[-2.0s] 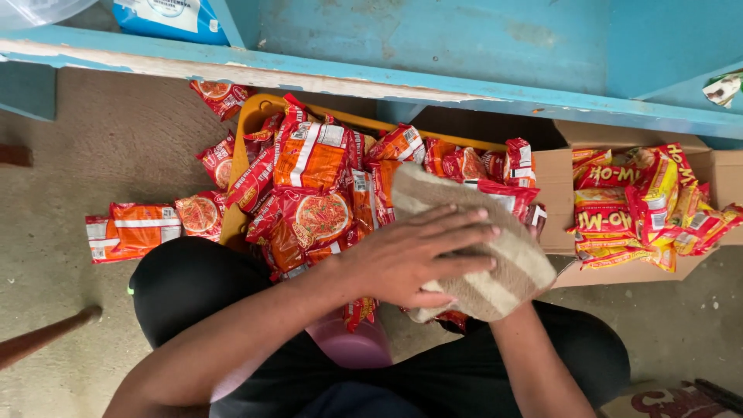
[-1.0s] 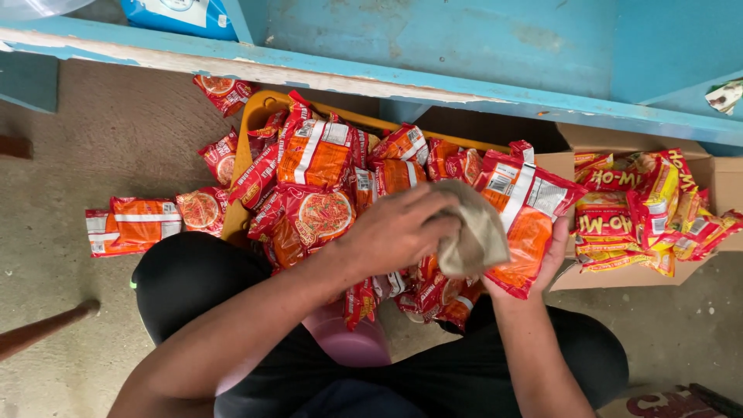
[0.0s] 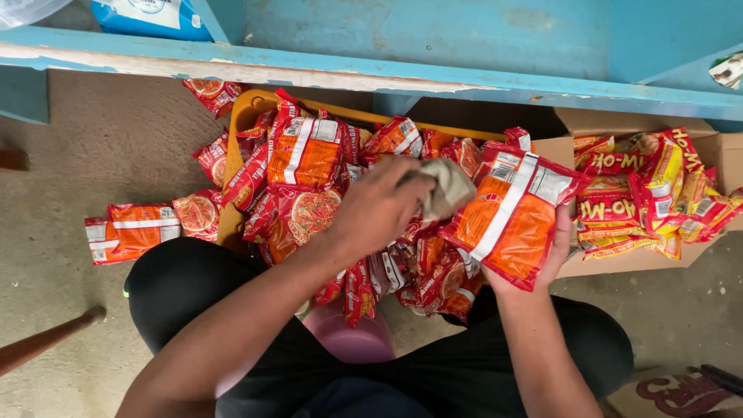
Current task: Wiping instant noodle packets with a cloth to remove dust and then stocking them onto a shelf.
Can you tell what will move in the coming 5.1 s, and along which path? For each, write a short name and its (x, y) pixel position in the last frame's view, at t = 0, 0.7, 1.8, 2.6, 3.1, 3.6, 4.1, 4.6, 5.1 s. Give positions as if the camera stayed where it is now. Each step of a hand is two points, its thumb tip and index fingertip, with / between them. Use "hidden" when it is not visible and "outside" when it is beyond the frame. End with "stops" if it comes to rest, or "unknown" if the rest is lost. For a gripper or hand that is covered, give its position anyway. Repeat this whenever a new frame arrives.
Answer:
beige striped cloth: (441, 189) (462, 253) (335, 194) stops
red-orange pancit canton noodle packet: (511, 216) (483, 210) (487, 237) (465, 222) (458, 193) (451, 216) (447, 205) (452, 189) (438, 208)
left hand: (416, 196)/(430, 185) (444, 263)/(465, 259) (425, 184)/(433, 180) (431, 207)/(438, 185) (433, 219)/(447, 179) (417, 231)/(434, 192) (414, 219)/(424, 182) (428, 215)/(425, 180) (425, 222)/(441, 157)
right hand: (575, 206)/(527, 175) (527, 204)/(477, 200) (545, 230)/(516, 199) (517, 202)/(478, 182) (525, 213)/(480, 175) (522, 206)/(491, 173) (543, 203)/(504, 171) (467, 225)/(451, 206) (442, 243)/(452, 207)

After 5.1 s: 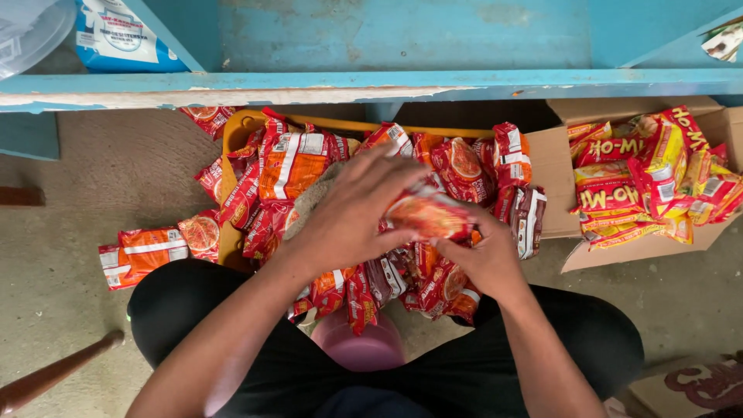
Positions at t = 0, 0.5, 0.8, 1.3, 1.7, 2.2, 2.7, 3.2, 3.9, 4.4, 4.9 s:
red-orange pancit canton noodle packet: (427, 214) (432, 238) (443, 250) (433, 272) (446, 41) outside outside hidden hidden hidden outside
left hand: (411, 230)/(421, 164) (412, 247)/(420, 218) (412, 265)/(428, 231) (397, 292)/(384, 274) (404, 73)/(362, 36) unknown
right hand: (437, 248)/(445, 211) (441, 262)/(441, 221) (433, 267)/(440, 195) (427, 292)/(416, 218) (517, 61)/(529, 39) (523, 43)/(521, 44) (517, 44)/(515, 48) (520, 46)/(517, 48) (522, 40)/(519, 44) stops

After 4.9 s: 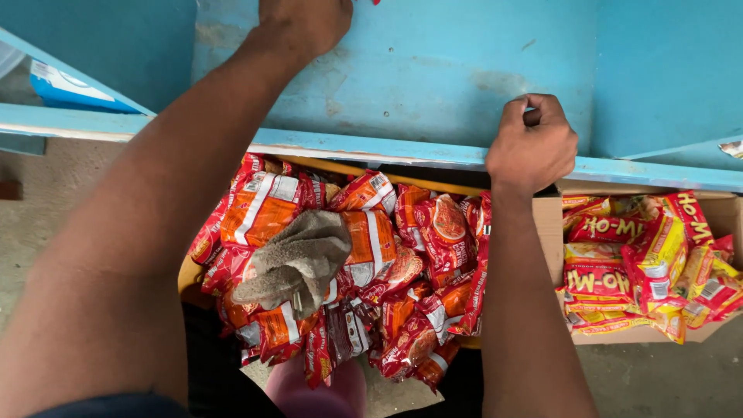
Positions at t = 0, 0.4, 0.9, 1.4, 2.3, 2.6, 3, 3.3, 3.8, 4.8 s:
beige striped cloth: (297, 262) (297, 262) (300, 264) (287, 242) (310, 255) (358, 271) (368, 269) (368, 265) (343, 220) (395, 212)
red-orange pancit canton noodle packet: (368, 245) (368, 245) (368, 245) (368, 245) (368, 259) (370, 281) (373, 318) (377, 314) (418, 274) (394, 289)
left hand: outside/(329, 8) (336, 25)/(338, 36) (303, 239)/(296, 223) (281, 244)/(285, 244) (253, 274)/(260, 252) (373, 366)/(392, 292) (375, 256)/(363, 250) (370, 246)/(347, 256) (270, 179)/(319, 181) (371, 293)/(376, 269)
right hand: (522, 104)/(522, 105) (525, 103)/(523, 105) (513, 97)/(507, 97) (413, 261)/(403, 235) (381, 253)/(402, 230) (385, 282)/(397, 248) (376, 313)/(383, 274) (380, 312)/(383, 273) (425, 305)/(447, 256) (467, 273)/(462, 266)

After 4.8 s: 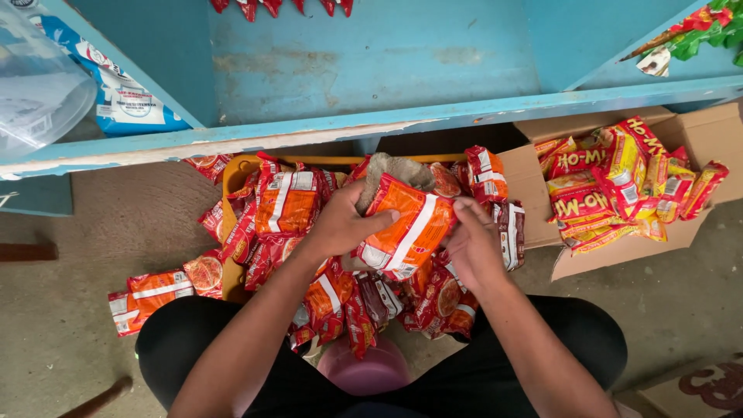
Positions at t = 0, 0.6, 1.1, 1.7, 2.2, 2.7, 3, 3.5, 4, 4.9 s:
beige striped cloth: (392, 176) (370, 183) (384, 206) (394, 215) (343, 186) (357, 183) (367, 181) (335, 168) (361, 205) (361, 210)
red-orange pancit canton noodle packet: (406, 228) (411, 217) (413, 233) (426, 212) (438, 194) (424, 205) (407, 242) (428, 220) (423, 222) (424, 212)
left hand: (391, 220)/(390, 206) (393, 204)/(384, 188) (419, 222)/(409, 207) (427, 236)/(422, 215) (304, 146)/(333, 148) (359, 184)/(361, 168) (368, 190)/(373, 180) (334, 175)/(337, 161) (377, 205)/(378, 196) (355, 172)/(364, 186)
right hand: (458, 204)/(453, 199) (455, 197)/(438, 196) (438, 211)/(413, 208) (450, 213)/(428, 212) (510, 193)/(476, 178) (510, 204)/(476, 184) (429, 253)/(425, 226) (445, 243)/(452, 204) (427, 244)/(439, 203) (440, 227)/(452, 204)

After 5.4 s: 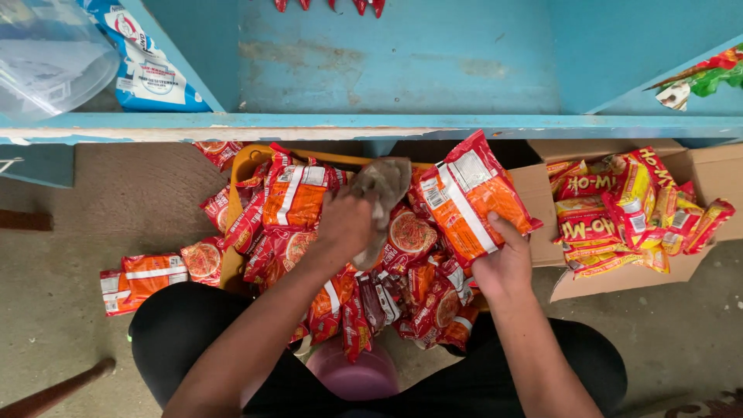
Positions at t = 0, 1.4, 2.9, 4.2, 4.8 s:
beige striped cloth: (378, 203) (377, 187) (367, 214) (367, 214) (404, 195)
red-orange pancit canton noodle packet: (474, 203) (439, 211) (437, 213) (403, 252) (464, 229)
left hand: (379, 221)/(375, 197) (394, 197)/(384, 154) (382, 186)/(391, 180) (398, 205)/(408, 214) (394, 244)/(397, 216)
right hand: (487, 219)/(496, 201) (474, 215)/(456, 204) (495, 213)/(457, 203) (420, 255)/(417, 236) (482, 220)/(483, 215)

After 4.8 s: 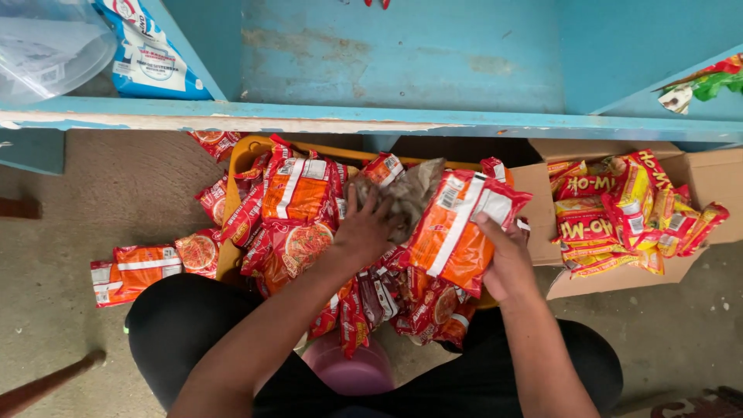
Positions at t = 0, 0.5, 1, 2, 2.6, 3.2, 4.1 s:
beige striped cloth: (404, 195) (398, 185) (424, 223) (426, 225) (417, 205) (403, 204) (407, 229)
red-orange pancit canton noodle packet: (464, 230) (462, 230) (442, 264) (419, 268) (428, 253) (457, 225) (489, 211)
left hand: (393, 244)/(397, 216) (386, 189)/(392, 157) (441, 253)/(446, 210) (426, 252)/(436, 213) (422, 227)/(421, 190) (412, 209)/(399, 181) (410, 205)/(400, 189)
right hand: (483, 222)/(483, 216) (474, 224)/(479, 210) (457, 256)/(454, 237) (420, 265)/(421, 239) (431, 251)/(438, 227) (463, 239)/(477, 209) (481, 222)/(503, 197)

